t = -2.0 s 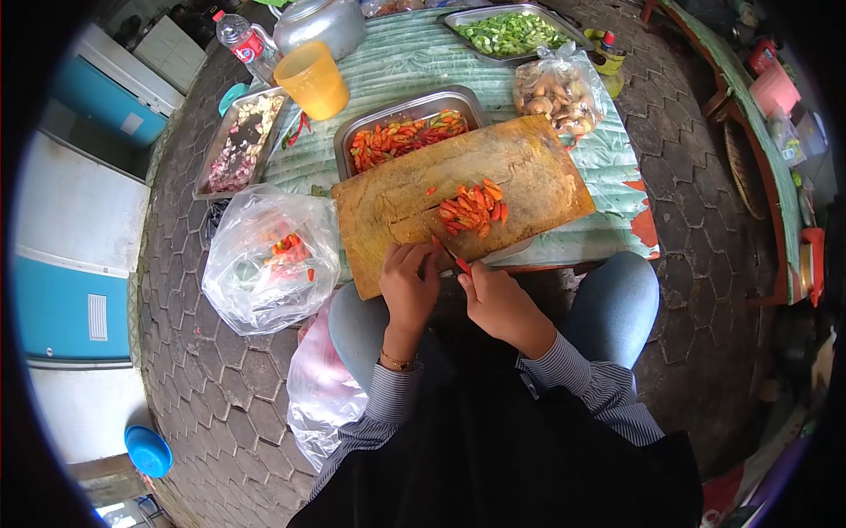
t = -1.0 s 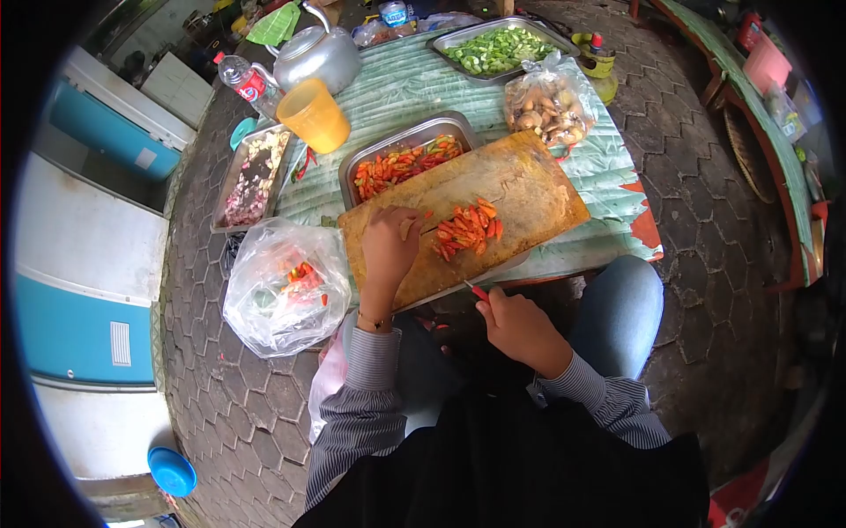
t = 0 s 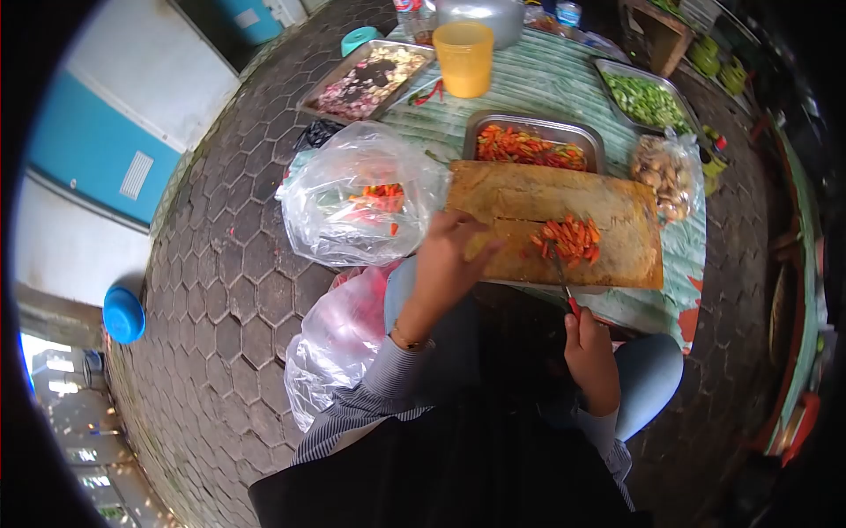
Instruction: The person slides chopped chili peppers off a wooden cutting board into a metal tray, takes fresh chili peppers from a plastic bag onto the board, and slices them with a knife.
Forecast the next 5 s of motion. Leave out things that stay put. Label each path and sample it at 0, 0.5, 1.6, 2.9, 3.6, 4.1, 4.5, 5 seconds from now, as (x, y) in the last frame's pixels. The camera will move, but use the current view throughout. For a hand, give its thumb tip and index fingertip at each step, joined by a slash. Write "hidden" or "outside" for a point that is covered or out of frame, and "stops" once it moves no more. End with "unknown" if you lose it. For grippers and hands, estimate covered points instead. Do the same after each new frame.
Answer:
small red-handled knife: (566, 288) (532, 292) (535, 298) (529, 312) (543, 301) (538, 300) (539, 303) (546, 307)
clear plastic bag of chilies: (362, 195) (362, 195) (365, 194) (366, 182) (374, 179) stops
handful of whole chili peppers: (383, 195) (383, 195) (383, 195) (394, 178) (398, 172) (400, 166) (404, 166) (393, 175)
left hand: (489, 238)/(481, 228) (392, 243)/(387, 227) (386, 222)/(381, 220) (400, 181)/(394, 155) (407, 169)/(398, 169) (408, 159)/(399, 150) (406, 166)/(398, 162) (400, 186)/(398, 180)
right hand: (569, 316)/(574, 313) (540, 321)/(550, 329) (544, 328)/(555, 336) (534, 334)/(546, 339) (548, 326)/(558, 331) (545, 329)/(557, 335) (545, 333)/(556, 338) (550, 337)/(562, 341)

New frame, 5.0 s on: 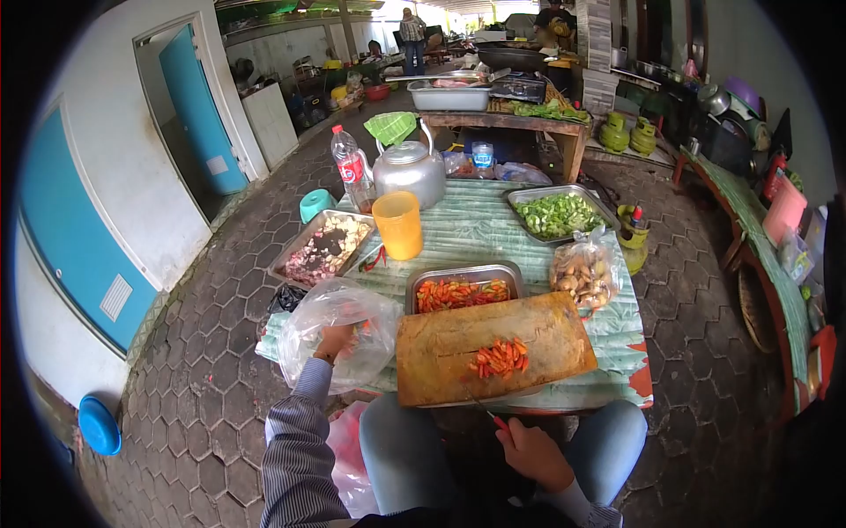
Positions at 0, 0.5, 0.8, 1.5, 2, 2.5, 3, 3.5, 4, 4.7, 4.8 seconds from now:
small red-handled knife: (489, 413) (485, 412) (489, 416) (501, 405) (496, 402) (501, 405) (498, 405) (503, 407) (507, 395) (497, 401) (499, 398)
handful of whole chili peppers: (353, 333) (348, 334) (343, 331) (450, 335) (459, 350) (456, 346) (456, 344) (440, 347) stops
left hand: (360, 341)/(357, 336) (353, 322)/(353, 312) (349, 327)/(345, 325) (447, 341)/(439, 325) (457, 352)/(458, 332) (464, 352)/(455, 327) (465, 354)/(453, 325) (443, 362)/(430, 336) (412, 373)/(409, 365) (442, 368)/(441, 363) (449, 377)/(449, 370)
right hand: (498, 434)/(512, 436) (497, 435)/(511, 435) (496, 433)/(509, 434) (510, 426)/(520, 428) (507, 427)/(519, 430) (509, 428)/(522, 430) (508, 428)/(521, 431) (511, 428)/(523, 431) (512, 419)/(521, 417) (504, 418)/(515, 421) (506, 414)/(517, 418)

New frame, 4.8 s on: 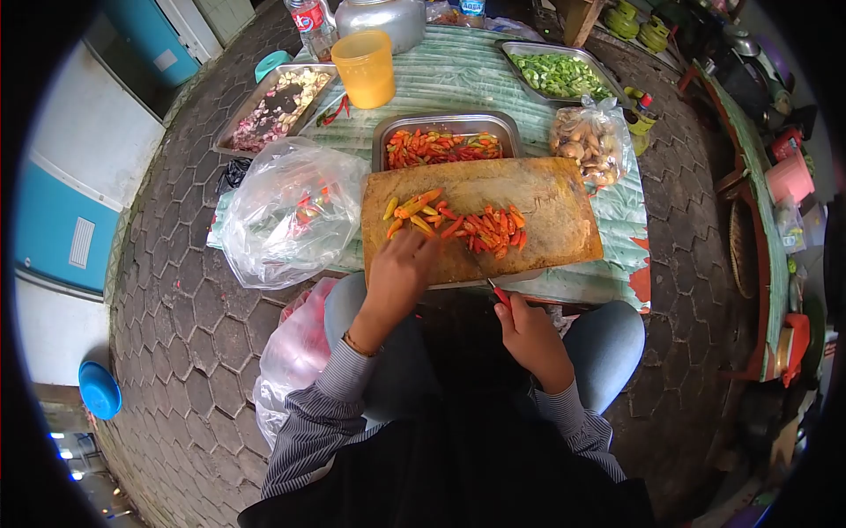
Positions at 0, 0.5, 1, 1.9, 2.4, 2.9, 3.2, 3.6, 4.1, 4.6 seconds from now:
small red-handled knife: (490, 282) (476, 287) (467, 286) (465, 287) (479, 301) (462, 290) (465, 300) (470, 307) (466, 295) hidden
small red chili pepper: (435, 238) (444, 255) (443, 255) (444, 258) (444, 262) (443, 263) (451, 262) (453, 260) hidden hidden
left hand: (429, 253)/(429, 246) (445, 275)/(446, 263) (442, 272)/(445, 263) (441, 270)/(441, 263) (438, 270)/(438, 264) (439, 273)/(438, 269) (434, 270)/(435, 267) (426, 243)/(426, 237) (448, 231)/(443, 233) (456, 233)/(449, 235)
right hand: (498, 306)/(510, 309) (484, 311)/(500, 315) (475, 308)/(489, 315) (474, 313)/(488, 320) (486, 331)/(501, 336) (469, 317)/(482, 327) (474, 328)/(487, 336) (485, 338)/(499, 344) (477, 326)/(491, 327) unknown

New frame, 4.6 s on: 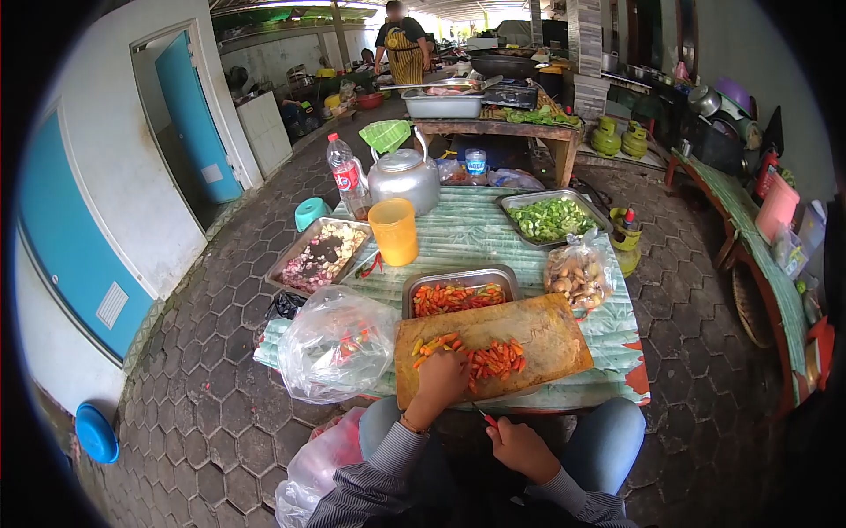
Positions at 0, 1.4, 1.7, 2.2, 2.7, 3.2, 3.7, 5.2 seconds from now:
small red-handled knife: hidden (481, 394) (493, 406) (483, 399) (488, 408) (494, 408) (492, 402) (496, 408)
left hand: (468, 363)/(463, 364) (463, 389)/(464, 386) (463, 389)/(463, 385) (463, 388)/(461, 385) (464, 387)/(458, 388) (457, 388)/(455, 383) (438, 372)/(436, 363) (453, 380)/(447, 381)

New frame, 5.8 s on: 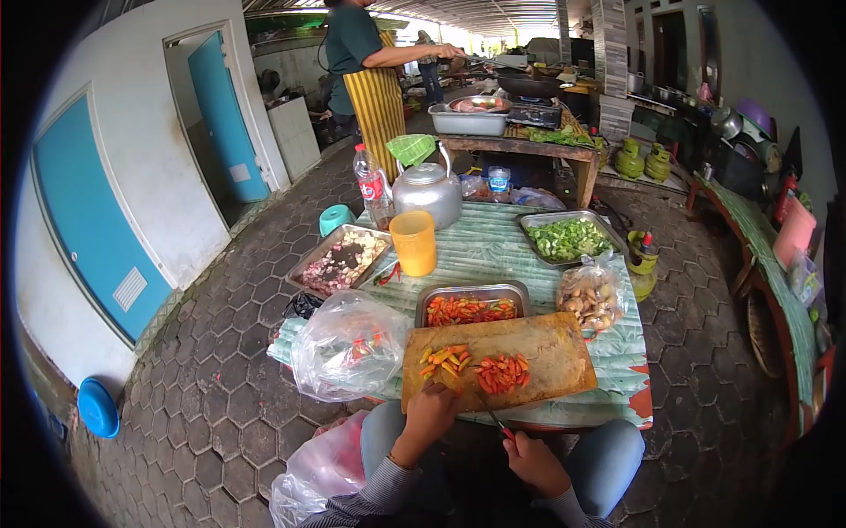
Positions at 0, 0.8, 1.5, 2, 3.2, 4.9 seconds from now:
small red-handled knife: (496, 420) (507, 418) (479, 411) (478, 414) (476, 419) (484, 432)
right hand: (504, 443)/(516, 447) (513, 440)/(524, 435) (487, 435)/(497, 435) (482, 435)/(494, 434) (477, 439)/(489, 439) (492, 459)/(503, 460)

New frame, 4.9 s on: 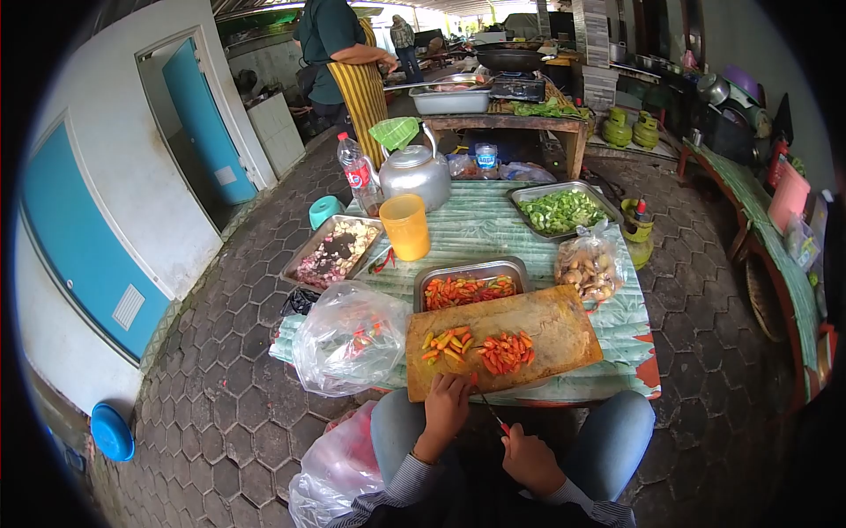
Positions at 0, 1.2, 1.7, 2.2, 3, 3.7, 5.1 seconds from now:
small red-handled knife: (493, 413) (495, 415) (489, 407) (499, 396) (507, 391) (489, 393) (488, 397)
orange chili pepper: hidden hidden (453, 353) (456, 354) (471, 367) (471, 372) (473, 375)
left hand: (467, 386)/(467, 383) (464, 385)/(464, 381) (430, 381)/(430, 375) (447, 356)/(451, 350) (465, 379)/(470, 368) (465, 387)/(468, 378) (470, 390)/(469, 388)
right hand: (504, 441)/(515, 441) (503, 441)/(516, 440) (501, 427)/(511, 426) (510, 417)/(520, 415) (514, 410)/(526, 409) (495, 414)/(505, 411) (494, 420)/(508, 417)

